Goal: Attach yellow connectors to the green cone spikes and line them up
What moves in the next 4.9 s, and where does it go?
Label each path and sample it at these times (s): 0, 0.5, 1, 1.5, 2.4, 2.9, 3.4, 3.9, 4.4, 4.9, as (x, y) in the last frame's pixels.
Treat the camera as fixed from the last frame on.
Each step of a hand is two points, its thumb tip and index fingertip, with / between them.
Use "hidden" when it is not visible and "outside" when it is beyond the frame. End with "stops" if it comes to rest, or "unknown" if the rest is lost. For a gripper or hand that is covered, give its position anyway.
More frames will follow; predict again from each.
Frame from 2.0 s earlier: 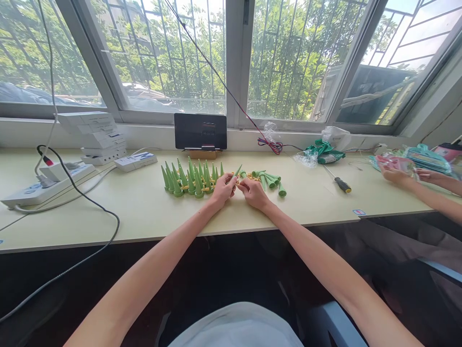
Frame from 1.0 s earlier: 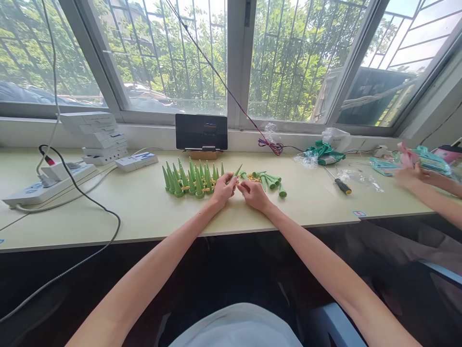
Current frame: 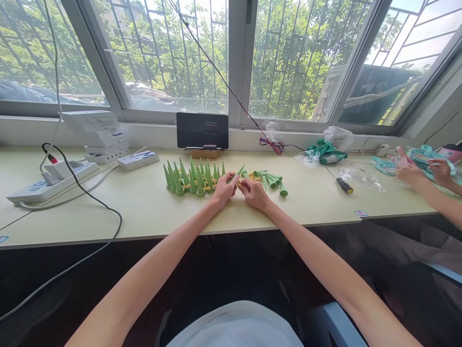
green cone spike: (240, 172) (240, 170) (237, 173) (235, 177) (236, 177) (235, 177) (235, 177) (232, 176) (229, 174) (223, 173)
left hand: (241, 177)/(239, 179) (242, 177)/(239, 178) (241, 179)/(239, 182) (240, 182)/(239, 184) (238, 183)/(237, 184) (238, 178)/(233, 172) (247, 196)/(245, 200) (243, 188)/(244, 195) (239, 188)/(242, 190) (234, 186)/(236, 188)
right hand: (239, 186)/(241, 191) (241, 184)/(243, 190) (243, 182)/(245, 186) (245, 184)/(244, 187) (245, 184)/(244, 185) (246, 181)/(245, 183) (245, 185)/(242, 184) (246, 183)/(241, 182) stops

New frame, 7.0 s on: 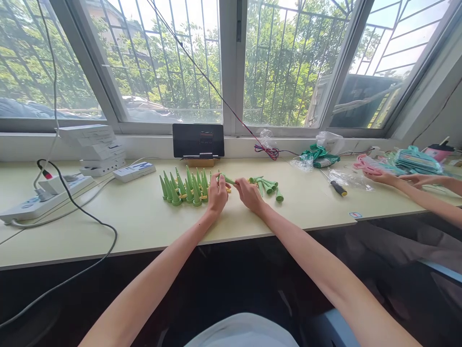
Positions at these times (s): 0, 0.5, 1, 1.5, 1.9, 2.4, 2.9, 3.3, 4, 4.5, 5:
green cone spike: (230, 181) (229, 179) (221, 174) (226, 176) (227, 175) (227, 175) (226, 176) (227, 176) (228, 177) (236, 179) (241, 186)
left hand: (223, 175)/(225, 176) (228, 178)/(226, 181) (224, 176)/(218, 175) (228, 177)/(222, 175) (228, 176)/(222, 174) (228, 176)/(222, 174) (228, 176)/(221, 175) (228, 176)/(222, 175) (230, 178)/(223, 176) (238, 182)/(232, 180) (245, 193)/(241, 190)
right hand: (235, 185)/(235, 186) (238, 182)/(238, 179) (236, 192)/(231, 186) (234, 192)/(227, 188) (235, 192)/(230, 185) (233, 193)/(229, 185) (232, 193)/(229, 186) (231, 194)/(228, 189) (239, 188)/(237, 187) (244, 175)/(240, 182) (244, 175)/(245, 184)

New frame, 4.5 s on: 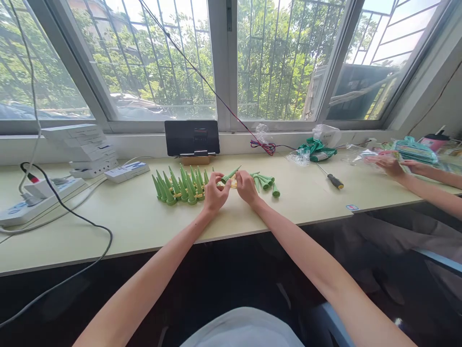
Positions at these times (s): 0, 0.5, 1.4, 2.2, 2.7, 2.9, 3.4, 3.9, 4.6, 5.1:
yellow connector: (236, 175) (239, 177) (243, 179) (244, 179) (246, 178) (246, 179) (246, 179) (242, 180) stops
left hand: (232, 180)/(225, 177) (240, 190)/(236, 187) (239, 191)/(231, 196) (236, 189)/(227, 192) stops
right hand: (238, 172)/(234, 179) (238, 172)/(239, 181) (246, 172)/(243, 178) (249, 183)/(244, 176) (251, 182)/(247, 173) (253, 183)/(250, 173) (251, 182)/(246, 175) (246, 185)/(241, 177) (243, 184)/(238, 182) (243, 182)/(241, 183)

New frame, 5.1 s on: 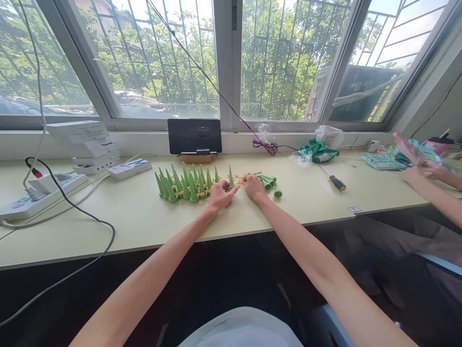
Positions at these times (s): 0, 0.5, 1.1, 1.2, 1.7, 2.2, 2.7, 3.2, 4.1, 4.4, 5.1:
right hand: (246, 182)/(243, 183) (245, 182)/(244, 181) (246, 181)/(244, 179) (247, 180)/(244, 178) (247, 179)/(244, 177) (247, 180)/(244, 178) (247, 180)/(244, 179) (247, 178)/(243, 179) (256, 170)/(252, 170) (256, 178)/(250, 177) (253, 183)/(248, 181)

